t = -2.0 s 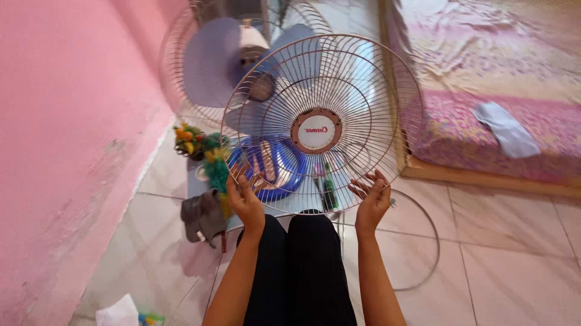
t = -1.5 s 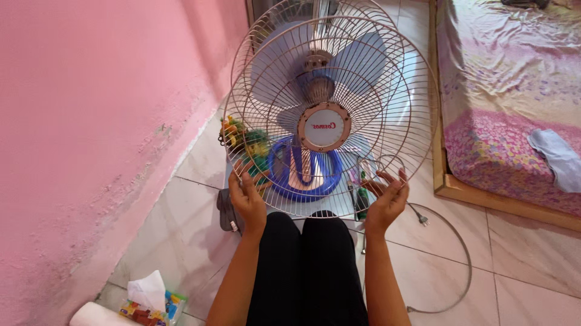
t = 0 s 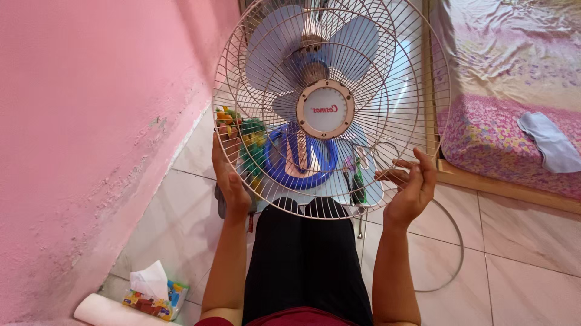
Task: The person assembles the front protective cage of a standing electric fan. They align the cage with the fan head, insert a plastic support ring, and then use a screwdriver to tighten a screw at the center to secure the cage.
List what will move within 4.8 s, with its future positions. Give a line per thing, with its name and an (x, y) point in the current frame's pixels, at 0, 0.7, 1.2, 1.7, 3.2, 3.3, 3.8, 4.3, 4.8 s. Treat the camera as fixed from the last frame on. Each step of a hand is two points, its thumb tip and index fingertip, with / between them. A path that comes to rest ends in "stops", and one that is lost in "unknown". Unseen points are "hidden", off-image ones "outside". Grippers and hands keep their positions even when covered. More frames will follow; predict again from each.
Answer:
round wire front fan cage with logo badge: (328, 107) (324, 122) (321, 131) (325, 124) (304, 149) (303, 149) (307, 155) stops
left hand: (234, 168)/(218, 133) (229, 174)/(211, 134) (224, 188)/(207, 134) (230, 181)/(209, 134) (258, 139)/(223, 128) (260, 142)/(225, 133) (264, 148)/(233, 146) (262, 152)/(229, 144) (265, 151)/(234, 139)
right hand: (418, 169)/(418, 150) (415, 181)/(412, 171) (419, 186)/(415, 180) (421, 187)/(417, 179) (361, 126)/(380, 105) (357, 128)/(374, 108) (356, 125)/(370, 110) stops

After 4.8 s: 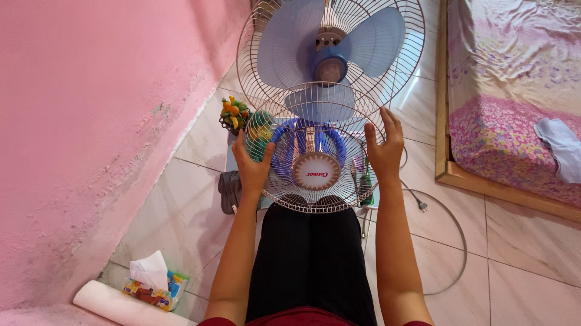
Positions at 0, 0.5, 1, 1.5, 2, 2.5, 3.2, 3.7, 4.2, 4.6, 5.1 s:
round wire front fan cage with logo badge: (316, 153) (317, 153) (301, 156) (315, 163) (316, 171) (306, 151) (312, 149) (312, 154) (315, 154) (317, 164) (317, 164)
left hand: (273, 145)/(240, 131) (274, 159)/(246, 149) (275, 143)/(240, 109) (303, 154)/(275, 110) (292, 170)/(255, 128) (244, 172)/(221, 144) (278, 159)/(233, 124) (287, 145)/(248, 109) (293, 144)/(254, 110) (293, 139)/(273, 116) (356, 161)/(352, 139)
right hand: (366, 124)/(382, 108) (372, 128)/(387, 113) (379, 156)/(372, 162) (386, 135)/(392, 120) (288, 136)/(311, 106) (370, 118)/(376, 133) (401, 136)/(392, 132) (363, 145)/(388, 125) (367, 143)/(394, 125) (361, 142)/(380, 124) (379, 144)/(391, 129)

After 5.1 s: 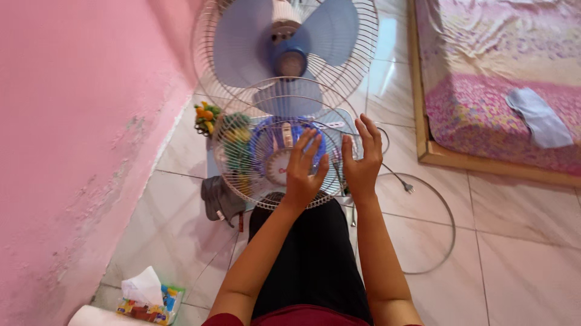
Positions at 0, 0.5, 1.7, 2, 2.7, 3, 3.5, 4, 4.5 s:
thin white plastic rim ring: (404, 224) (404, 224) (404, 224) (404, 224) (408, 220) (415, 219) (453, 176) (482, 118) (447, 75)
left hand: (326, 156)/(319, 135) (407, 180)/(406, 168) (366, 220)/(364, 217) (360, 227)/(357, 219) (368, 213)/(367, 220) (375, 206)/(373, 204) (399, 180)/(399, 172) (381, 160)/(380, 148) (321, 171)/(294, 152)
right hand: (346, 137)/(356, 120) (421, 173)/(432, 163) (388, 217)/(390, 217) (362, 214)/(369, 208) (368, 222)/(369, 221) (377, 218)/(377, 218) (429, 211)/(431, 210) (447, 199)/(459, 198) (463, 183)/(490, 186)

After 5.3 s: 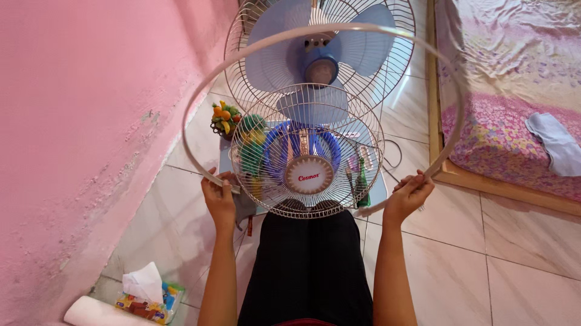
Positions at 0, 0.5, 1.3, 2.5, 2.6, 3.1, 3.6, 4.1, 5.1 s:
round wire front fan cage with logo badge: (308, 156) (308, 156) (308, 156) (308, 156) (308, 156) (314, 167) (311, 187) stops
thin white plastic rim ring: (324, 118) (317, 137) (309, 137) (313, 139) (313, 139) (312, 146) (318, 151) (323, 164) (323, 177)
left hand: (226, 182)/(214, 170) (242, 188)/(236, 177) (227, 189)/(231, 180) (220, 137)/(230, 131) (217, 131)/(231, 126) (220, 121)/(238, 123) (245, 127)/(247, 108) (243, 133)/(248, 119) (250, 137)/(256, 126)
right hand: (420, 176)/(417, 172) (392, 175)/(391, 167) (394, 172)/(382, 169) (401, 136)/(390, 135) (403, 133)/(390, 131) (403, 140)/(390, 132) (414, 150)/(395, 145) (426, 150)/(408, 145) (407, 137)/(389, 137)

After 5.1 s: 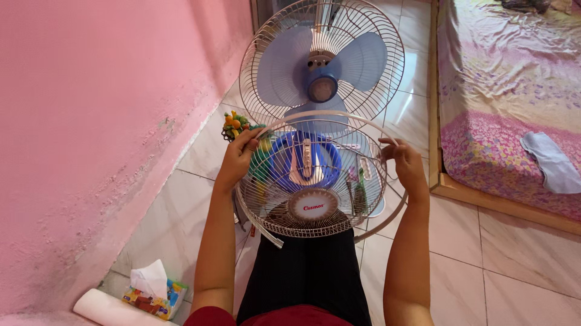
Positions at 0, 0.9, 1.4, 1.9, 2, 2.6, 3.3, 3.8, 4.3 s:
round wire front fan cage with logo badge: (311, 183) (326, 175) (335, 174) (336, 188) (333, 187) (329, 188) (330, 204) (337, 208) (331, 214)
thin white plastic rim ring: (321, 177) (326, 166) (339, 168) (336, 194) (326, 196) (325, 192) (323, 197) (337, 198) (329, 203)
left hand: (257, 139)/(262, 130) (268, 157)/(265, 130) (253, 156)/(264, 151) (255, 187)/(270, 176) (287, 199)/(290, 187) (319, 210)/(318, 195) (323, 226)/(325, 213) (344, 260)/(342, 254) (334, 273)/(340, 267)
right hand: (397, 143)/(382, 144) (422, 145)/(411, 164) (435, 155)/(420, 162) (427, 186)/(425, 189) (422, 188)/(420, 191) (406, 182)/(405, 189) (407, 184)/(406, 190) (428, 184)/(437, 178) (377, 203)/(383, 210)

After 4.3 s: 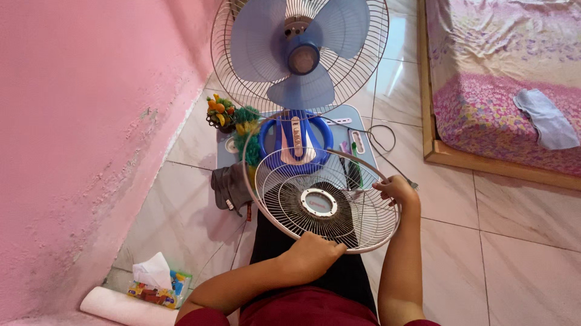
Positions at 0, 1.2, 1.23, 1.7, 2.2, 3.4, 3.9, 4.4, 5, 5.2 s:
round wire front fan cage with logo badge: (325, 199) (320, 203) (320, 203) (318, 207) (308, 182) (311, 159) (306, 159) (305, 159) stops
thin white plastic rim ring: (322, 188) (315, 215) (315, 215) (319, 210) (309, 182) (314, 155) (317, 154) (315, 157) stops
left hand: (330, 260)/(335, 253) (252, 216)/(247, 222) (250, 212)/(245, 218) (258, 186)/(252, 183) (227, 182)/(224, 173) (234, 173)/(227, 157) (230, 173)/(228, 162) (232, 174)/(228, 163) (226, 176)/(222, 167) (225, 176)/(221, 167)
right hand: (372, 184)/(379, 190) (376, 180)/(375, 185) (376, 180)/(376, 185) (377, 179)/(377, 182) (389, 170)/(387, 170) (399, 167)/(396, 162) (388, 165)/(398, 154) (387, 164)/(389, 159) (378, 165)/(387, 160) (383, 164)/(387, 161)

